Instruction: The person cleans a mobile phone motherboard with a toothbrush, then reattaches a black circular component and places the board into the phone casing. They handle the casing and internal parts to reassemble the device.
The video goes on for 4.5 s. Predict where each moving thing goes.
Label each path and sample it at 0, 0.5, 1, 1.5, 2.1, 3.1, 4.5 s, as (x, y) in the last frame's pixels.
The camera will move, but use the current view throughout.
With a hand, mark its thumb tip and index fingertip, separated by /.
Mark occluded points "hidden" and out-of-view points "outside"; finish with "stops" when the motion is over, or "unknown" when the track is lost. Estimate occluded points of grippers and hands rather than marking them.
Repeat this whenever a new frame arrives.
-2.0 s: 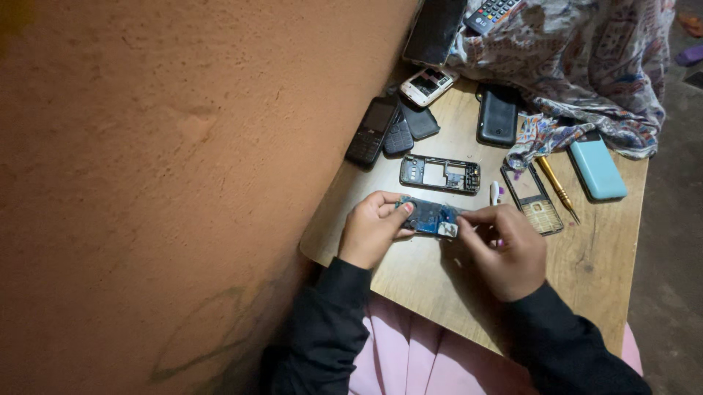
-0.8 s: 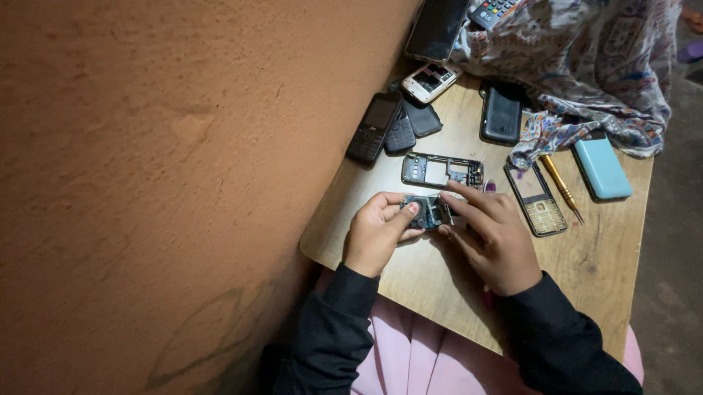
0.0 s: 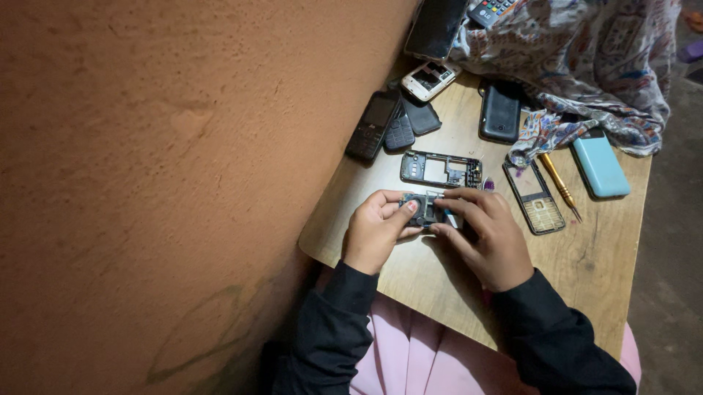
blue phone motherboard: (428, 212) (428, 211) (429, 215) (432, 217) (432, 217) (430, 216) (446, 226)
small metal shield frame: (436, 208) (436, 205) (434, 215) (437, 219) (436, 217) (435, 217) (441, 227)
right hand: (438, 229)/(442, 202) (440, 227)/(447, 208) (437, 234)/(438, 201) (441, 236)/(439, 201) (435, 234)/(441, 202) (436, 230)/(447, 196) outside

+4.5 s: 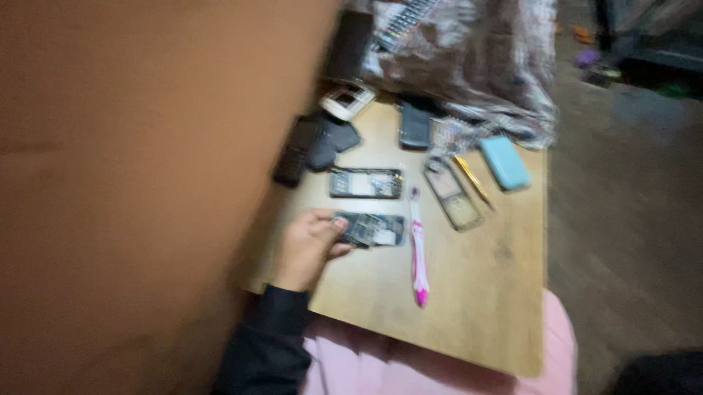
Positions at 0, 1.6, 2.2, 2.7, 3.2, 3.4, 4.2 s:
blue phone motherboard: (368, 228) (367, 217) (347, 218) (347, 220) (348, 222) (347, 224) (348, 229)
small metal shield frame: (364, 230) (366, 217) (349, 216) (353, 221) (346, 224) (346, 225) (347, 230)

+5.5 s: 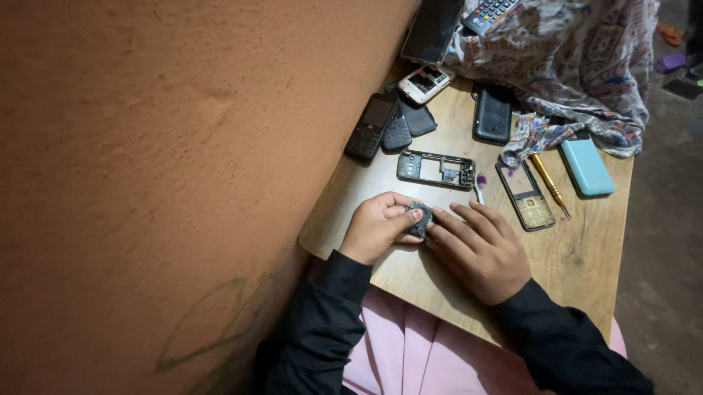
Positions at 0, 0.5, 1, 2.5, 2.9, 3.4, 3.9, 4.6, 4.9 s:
small metal shield frame: hidden (434, 226) (434, 225) (436, 222) (433, 224) (433, 226) (437, 224) (511, 185) (529, 173)
left hand: (416, 212)/(418, 206) (414, 210)/(418, 205) (410, 210)/(417, 194) (427, 217)/(425, 190) (426, 217)/(426, 191) (427, 220)/(426, 194) (423, 219)/(422, 193) stops
right hand: (436, 243)/(435, 220) (433, 243)/(444, 212) (432, 242)/(446, 205) (464, 219)/(457, 198) (453, 221)/(448, 207) (455, 222)/(453, 208) (444, 240)/(454, 206) (528, 201)/(527, 200) (547, 182)/(551, 181)

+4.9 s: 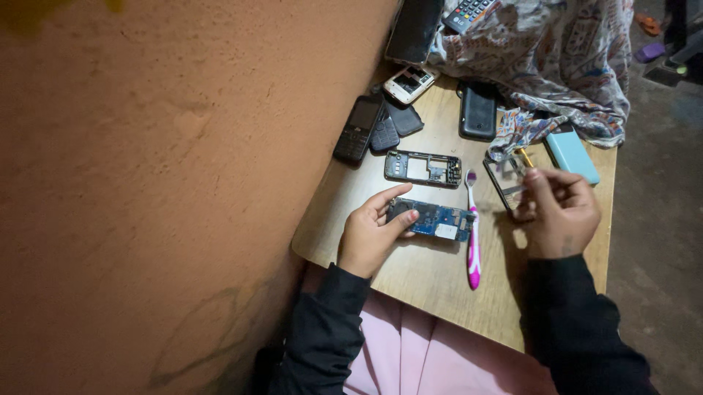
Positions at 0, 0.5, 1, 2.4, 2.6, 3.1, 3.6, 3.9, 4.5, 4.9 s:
blue phone motherboard: (431, 219) (429, 219) (419, 211) (420, 208) (422, 209) (422, 210) (437, 254) (435, 223) (440, 213) (426, 198)
small metal shield frame: (518, 166) (502, 111) stops
left hand: (415, 215)/(411, 187) (415, 212)/(409, 184) (398, 198)/(397, 174) (381, 192)/(389, 193) (382, 193)/(389, 194) (382, 196)/(396, 197) (402, 224)/(417, 217) (395, 207)/(408, 196) (400, 201)/(409, 192) (385, 194)/(392, 190)
right hand: (536, 173)/(540, 172) (465, 208)/(482, 155) (427, 236)/(434, 185) (428, 237)/(447, 176) (429, 237)/(452, 171) (441, 234)/(449, 182) (443, 245)/(445, 211) (433, 247)/(442, 199) (440, 241)/(445, 193) (490, 173)/(498, 148)

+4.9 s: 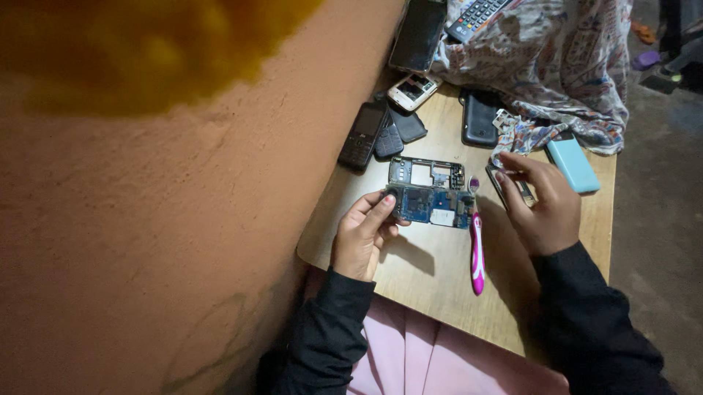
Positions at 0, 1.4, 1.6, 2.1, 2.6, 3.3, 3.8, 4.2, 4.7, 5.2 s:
blue phone motherboard: (429, 205) (431, 223) (430, 224) (433, 226) (428, 231) (434, 228) (432, 233) stops
black inner phone casing: (426, 173) (457, 207) (457, 211) (436, 223) (434, 227) (444, 221) (439, 226) (434, 226) stops
left hand: (389, 201)/(396, 198) (408, 210)/(411, 194) (409, 211)/(412, 195) (404, 211)/(410, 190) (404, 210)/(408, 185) (405, 216)/(410, 187) (409, 228)/(409, 189) (409, 231)/(407, 188) (395, 222)/(406, 188) (393, 217)/(397, 187)
right hand: (492, 181)/(499, 157) (463, 247)/(470, 210) (463, 245)/(473, 211) (449, 256)/(456, 206) (439, 256)/(445, 209) (453, 251)/(451, 211) (448, 268)/(449, 212) (450, 268)/(448, 214) (446, 269)/(445, 211) (444, 263)/(443, 210)

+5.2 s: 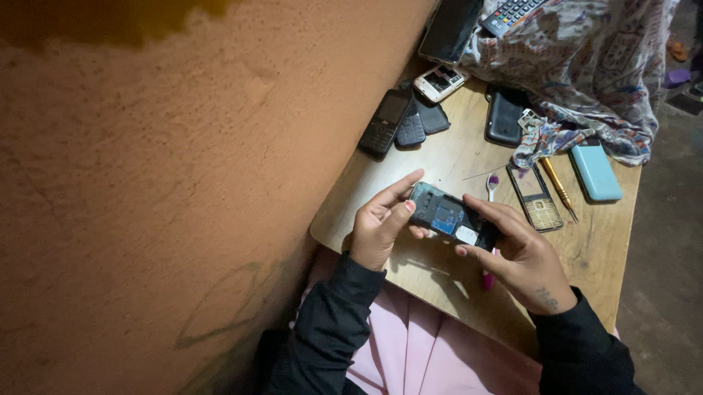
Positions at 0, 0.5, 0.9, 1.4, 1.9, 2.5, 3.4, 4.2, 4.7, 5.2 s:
blue phone motherboard: (448, 221) (450, 218) (455, 216) (459, 217) (471, 210) (464, 219) (461, 229) (452, 216) (451, 218) (442, 216)
black inner phone casing: (453, 217) (455, 215) (458, 214) (461, 214) (469, 219) (464, 219) (461, 229) (449, 217) (450, 219) (441, 217)
left hand: (413, 204)/(420, 174) (427, 199)/(431, 179) (426, 197)/(435, 188) (430, 204)/(434, 199) (434, 210)/(445, 196) (434, 215)/(432, 173) (445, 220)/(450, 192) (431, 206)/(443, 186) (425, 205)/(444, 193) (435, 209)/(441, 187)
right hand: (461, 254)/(466, 201) (472, 243)/(468, 203) (490, 232)/(482, 202) (493, 230)/(487, 211) (509, 233)/(501, 219) (518, 233)/(511, 211) (492, 235)/(486, 223) (444, 231)/(457, 190) (443, 235)/(451, 194) (440, 239)/(452, 193)

